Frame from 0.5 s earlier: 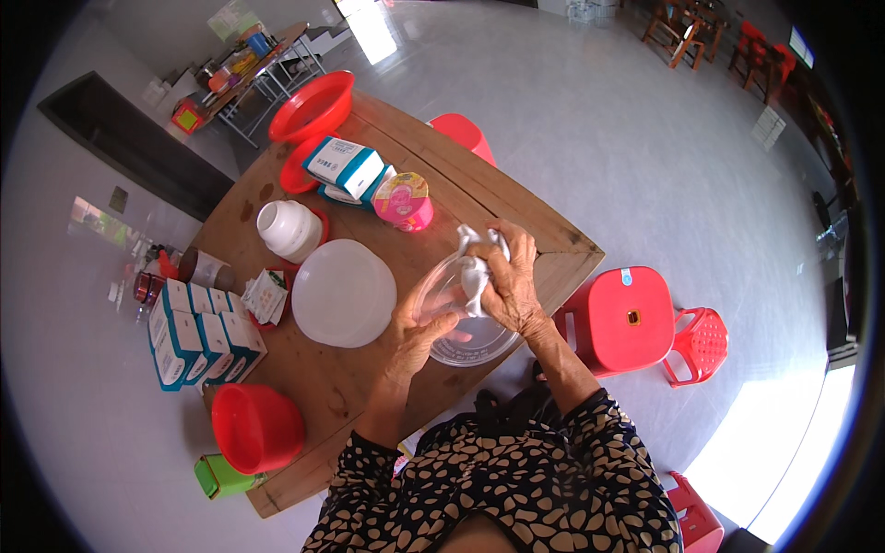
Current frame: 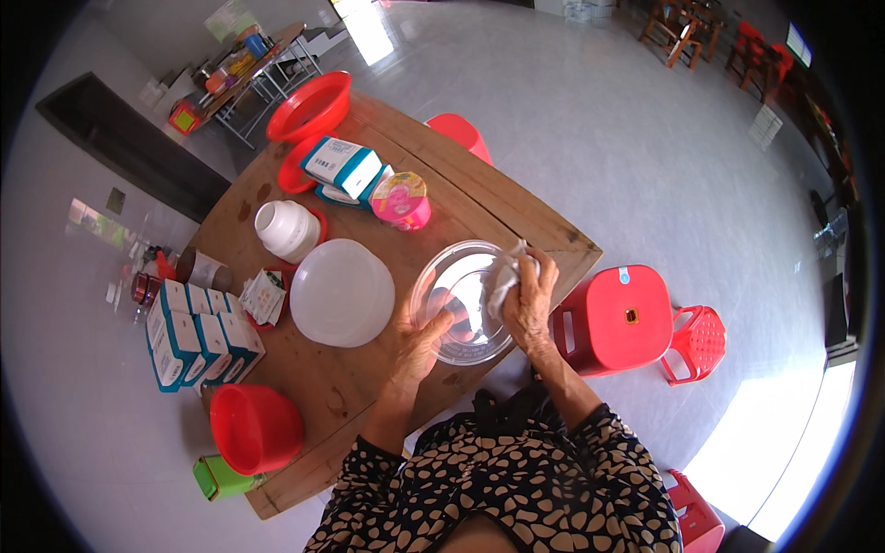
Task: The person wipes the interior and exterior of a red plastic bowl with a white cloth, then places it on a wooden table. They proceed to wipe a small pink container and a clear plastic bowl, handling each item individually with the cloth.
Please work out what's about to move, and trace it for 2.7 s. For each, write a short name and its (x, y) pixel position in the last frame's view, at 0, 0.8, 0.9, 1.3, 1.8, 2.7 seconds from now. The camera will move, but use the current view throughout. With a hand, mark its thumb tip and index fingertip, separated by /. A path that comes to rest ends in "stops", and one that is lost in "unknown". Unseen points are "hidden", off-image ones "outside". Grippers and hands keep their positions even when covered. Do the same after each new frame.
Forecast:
clear round plastic lid: (466, 303) (451, 292) (453, 293) (471, 300) stops
white cloth: (506, 276) (503, 306) (512, 321) (510, 252) (505, 280) (471, 265)
left hand: (449, 315)/(428, 273) (433, 303)/(405, 270) (432, 304)/(407, 274) (446, 301)/(427, 279) (447, 301)/(430, 280) (442, 296)/(434, 277)
right hand: (510, 282)/(512, 255) (507, 301)/(507, 277) (516, 315)/(512, 292) (501, 263)/(497, 235) (489, 305)/(491, 279) (474, 297)/(460, 258)

